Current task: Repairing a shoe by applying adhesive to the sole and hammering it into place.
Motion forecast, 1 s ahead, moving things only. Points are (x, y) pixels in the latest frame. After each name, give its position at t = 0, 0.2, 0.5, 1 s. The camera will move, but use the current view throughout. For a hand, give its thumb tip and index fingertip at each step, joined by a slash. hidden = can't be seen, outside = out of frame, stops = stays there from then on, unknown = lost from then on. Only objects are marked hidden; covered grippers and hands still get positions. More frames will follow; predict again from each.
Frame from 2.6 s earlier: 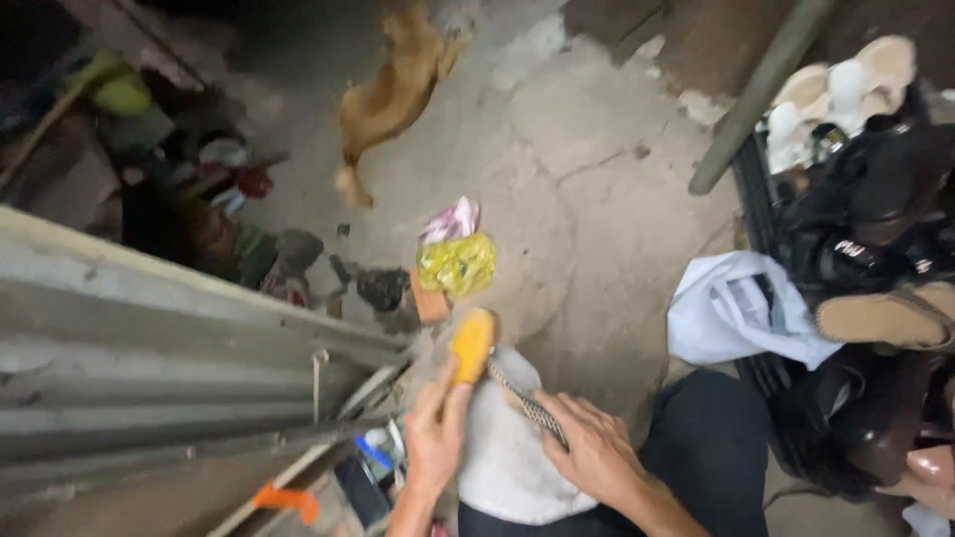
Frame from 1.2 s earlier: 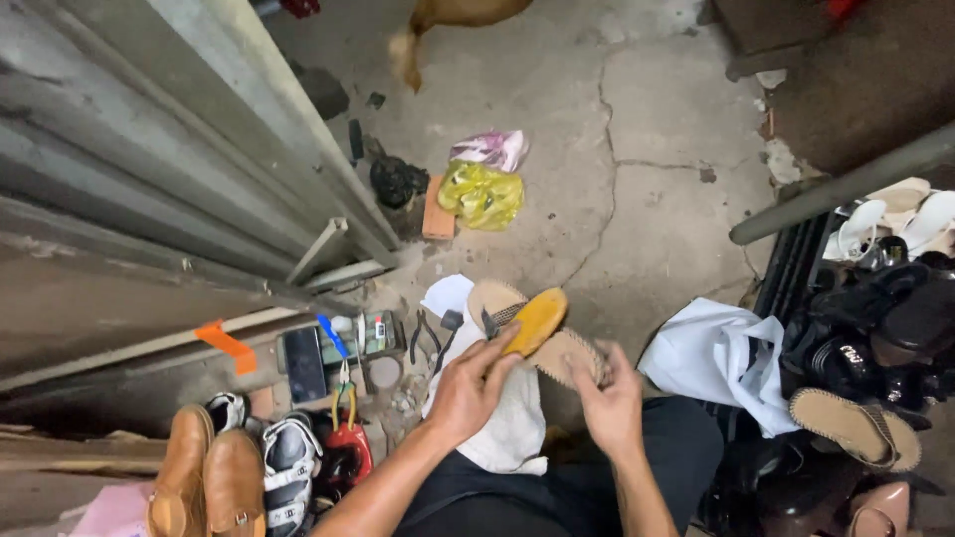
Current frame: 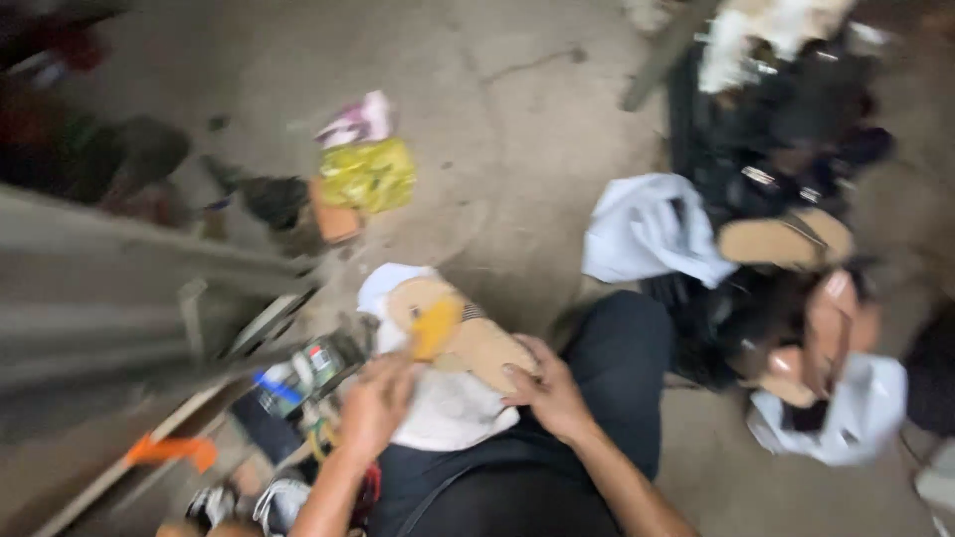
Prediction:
left hand: (406, 363)/(407, 339) (400, 363)/(394, 331) (426, 371)/(429, 351) (425, 367)/(425, 342)

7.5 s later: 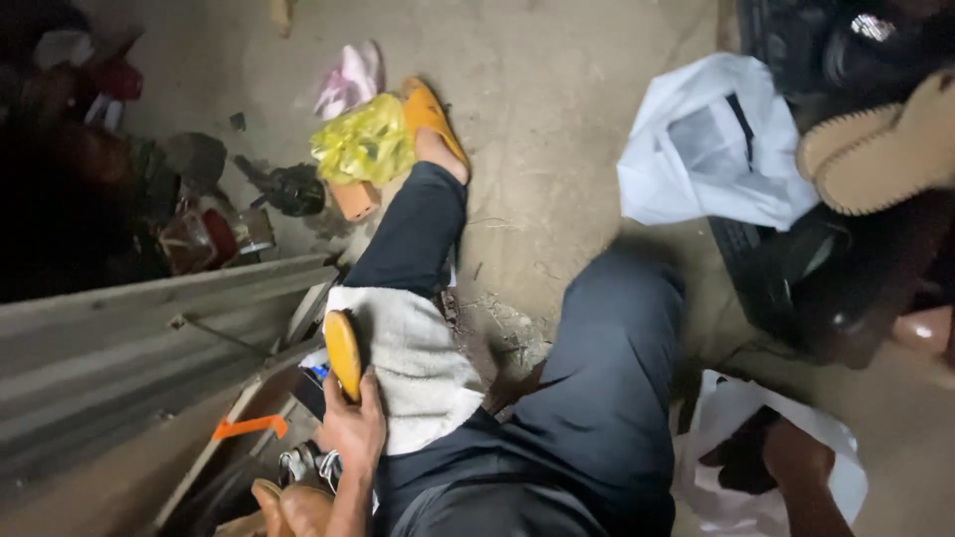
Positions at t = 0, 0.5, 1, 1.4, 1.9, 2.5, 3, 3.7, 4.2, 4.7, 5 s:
yellow shoe brush: (343, 354) (354, 354) (305, 380) (336, 402) (348, 394) (330, 409) (300, 373) (322, 373) (301, 365) (391, 405) (396, 423)
black strap sandal with gray sole: hidden hidden (504, 337) (442, 354) (437, 379) (397, 407) (387, 395) (436, 361) (439, 357) (444, 351) (447, 353)
left hand: (366, 375)/(342, 369) (371, 378)/(351, 368) (308, 419)/(300, 387) (338, 431)/(329, 401) (352, 417)/(342, 391) (340, 435)/(310, 383) (319, 407)/(293, 363) (344, 405)/(328, 358) (322, 392)/(302, 356) (397, 444)/(378, 395) (386, 453)/(379, 392)

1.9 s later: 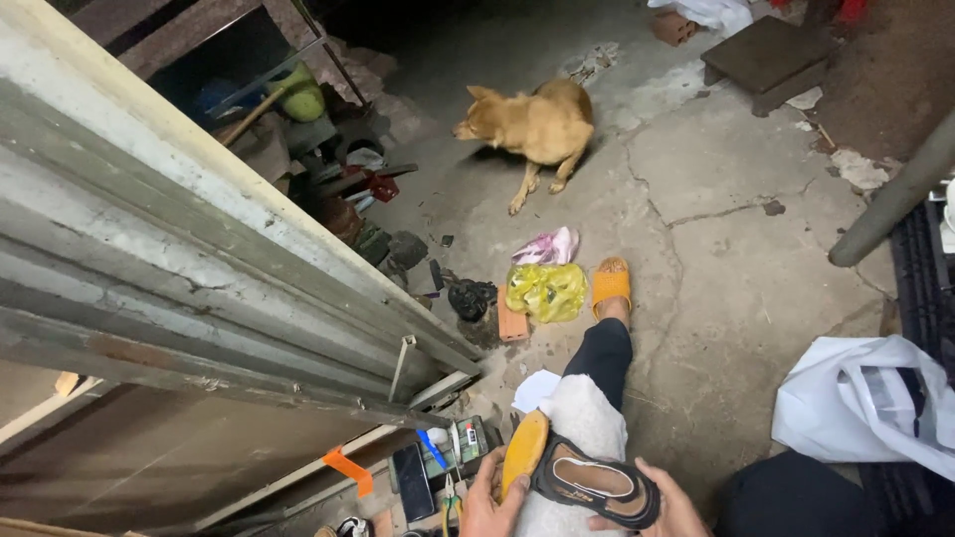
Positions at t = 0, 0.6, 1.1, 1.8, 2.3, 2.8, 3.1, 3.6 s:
yellow shoe brush: (524, 452) (545, 442) (524, 405) (542, 413) (529, 399) (593, 464) (598, 480) (628, 493)
black strap sandal with gray sole: (594, 483) (589, 472) (585, 457) (615, 458) (622, 454) (617, 456) (622, 458) (617, 404)
left hand: (527, 471)/(511, 450) (552, 464)/(530, 417) (532, 438)/(516, 398) (555, 445)/(546, 405) (540, 426)/(527, 394) (590, 501)/(582, 452) (589, 499)/(583, 450) (619, 524)/(608, 464)
right hand: (638, 457)/(596, 472) (611, 481)/(592, 457) (630, 469)/(607, 466) (664, 461)/(627, 473) (672, 464)/(634, 477) (675, 465)/(646, 479) (680, 465)/(637, 475) (674, 456)/(662, 441)

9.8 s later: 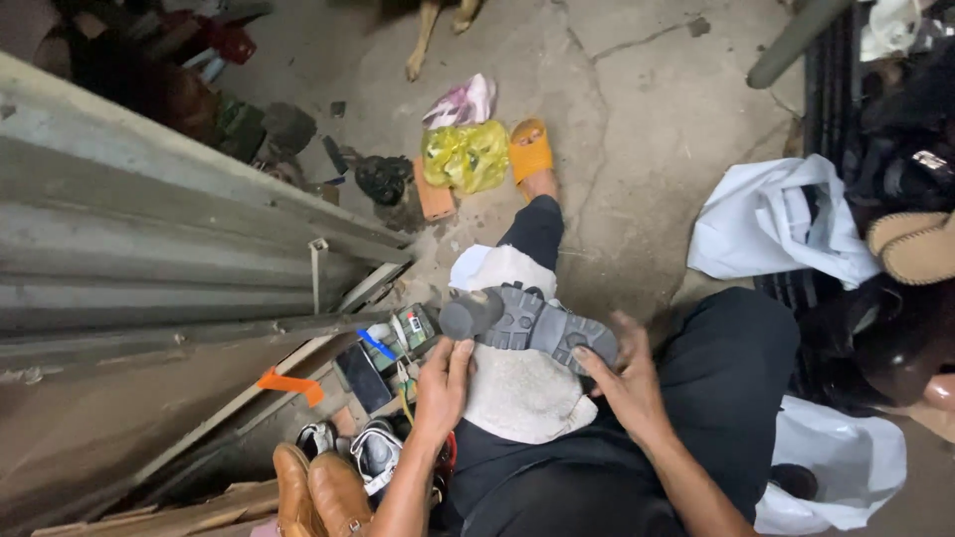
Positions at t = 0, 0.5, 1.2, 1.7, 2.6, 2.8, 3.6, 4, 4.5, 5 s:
black strap sandal with gray sole: (543, 327) (545, 316) (545, 328) (544, 327) (544, 326) (546, 328) (545, 360) (540, 358) (533, 346) (529, 341)
rubber mallet: (470, 316) (470, 304) (478, 337) (499, 340) (450, 323) (474, 319) (427, 332) (472, 328) (442, 304) (466, 312)
left hand: (463, 341)/(471, 362) (461, 336)/(466, 347) (473, 367)/(467, 389) (484, 372)/(487, 366) (450, 357)/(459, 374) (471, 350)/(456, 380) (429, 372)/(427, 401) (466, 361)/(475, 344) (445, 340)/(449, 356) (461, 350)/(466, 372)
right hand: (578, 348)/(615, 313) (579, 317)/(592, 292) (561, 303)/(562, 268) (569, 313)/(603, 285) (543, 292)/(541, 273) (542, 296)/(544, 267) (535, 334)/(538, 297) (550, 385)/(558, 330) (540, 371)/(542, 322) (532, 363)/(531, 313)

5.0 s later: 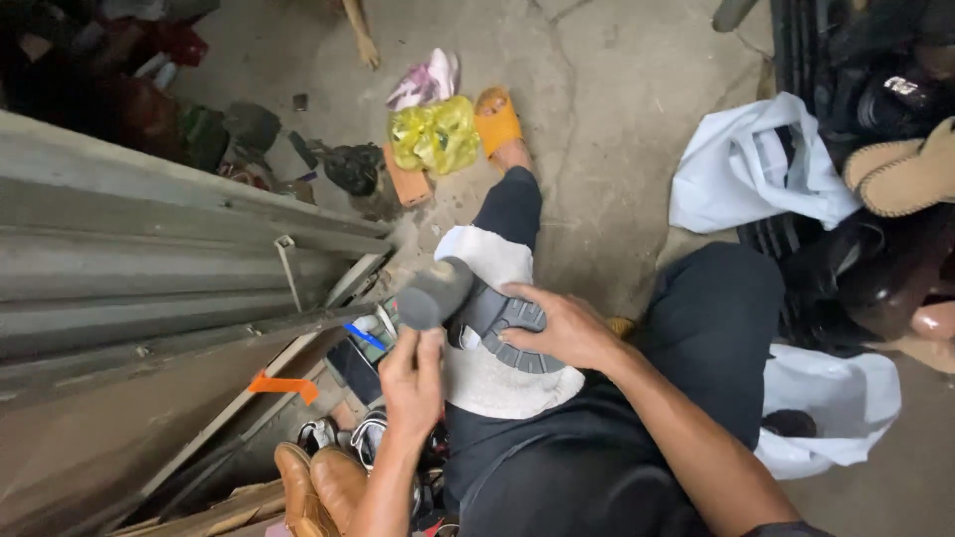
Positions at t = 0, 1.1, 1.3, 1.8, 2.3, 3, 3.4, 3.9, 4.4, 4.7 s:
rubber mallet: (434, 295) (478, 314) (479, 310) (463, 325) (461, 347) (463, 336) (458, 337) (450, 324) (465, 331) (489, 336)
left hand: (433, 334)/(441, 355) (468, 352)/(473, 337) (471, 339)/(483, 324) (456, 361)/(469, 372) (456, 382)/(456, 400) (458, 372)/(460, 389) (456, 374)/(450, 399) (445, 356)/(451, 365) (457, 363)/(460, 377) (484, 368)/(477, 375)

